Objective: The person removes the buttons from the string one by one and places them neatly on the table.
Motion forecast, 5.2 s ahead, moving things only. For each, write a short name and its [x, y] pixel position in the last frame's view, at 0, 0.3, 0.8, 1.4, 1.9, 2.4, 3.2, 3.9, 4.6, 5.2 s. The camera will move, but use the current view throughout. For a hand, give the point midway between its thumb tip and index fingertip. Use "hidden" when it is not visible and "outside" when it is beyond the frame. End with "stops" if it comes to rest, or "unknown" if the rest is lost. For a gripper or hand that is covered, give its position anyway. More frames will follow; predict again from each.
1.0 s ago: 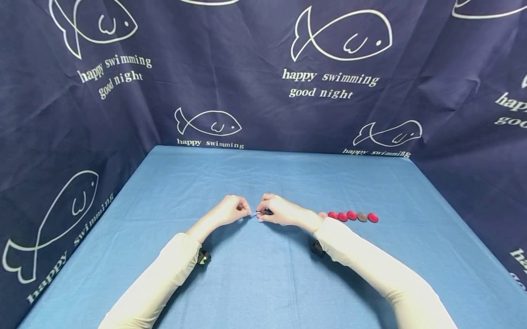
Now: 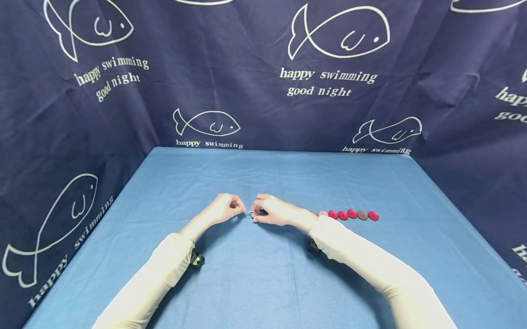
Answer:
thin lilac string: [249, 212] [248, 212] [247, 212] [250, 212] [252, 212] [253, 212] [257, 211] [258, 211] stops
small pink button: [254, 215] [254, 215] [255, 215] [259, 215] [263, 216] [267, 215] [273, 214] [277, 214] [282, 213] [286, 213]
right hand: [258, 217] [258, 216] [259, 219] [264, 218] [267, 217] [271, 217] [278, 216] [280, 216] [286, 216] [290, 216]

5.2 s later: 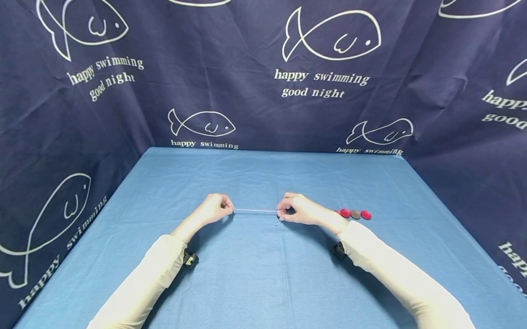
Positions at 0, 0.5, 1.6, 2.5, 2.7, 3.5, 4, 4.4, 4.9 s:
thin lilac string: [256, 210] [258, 211] [260, 210] [261, 211] [261, 211] [262, 211] [262, 211] [234, 216] [235, 216]
small pink button: [280, 213] [283, 213] [289, 214] [291, 215] stops
right hand: [284, 216] [287, 216] [292, 217] [296, 218] stops

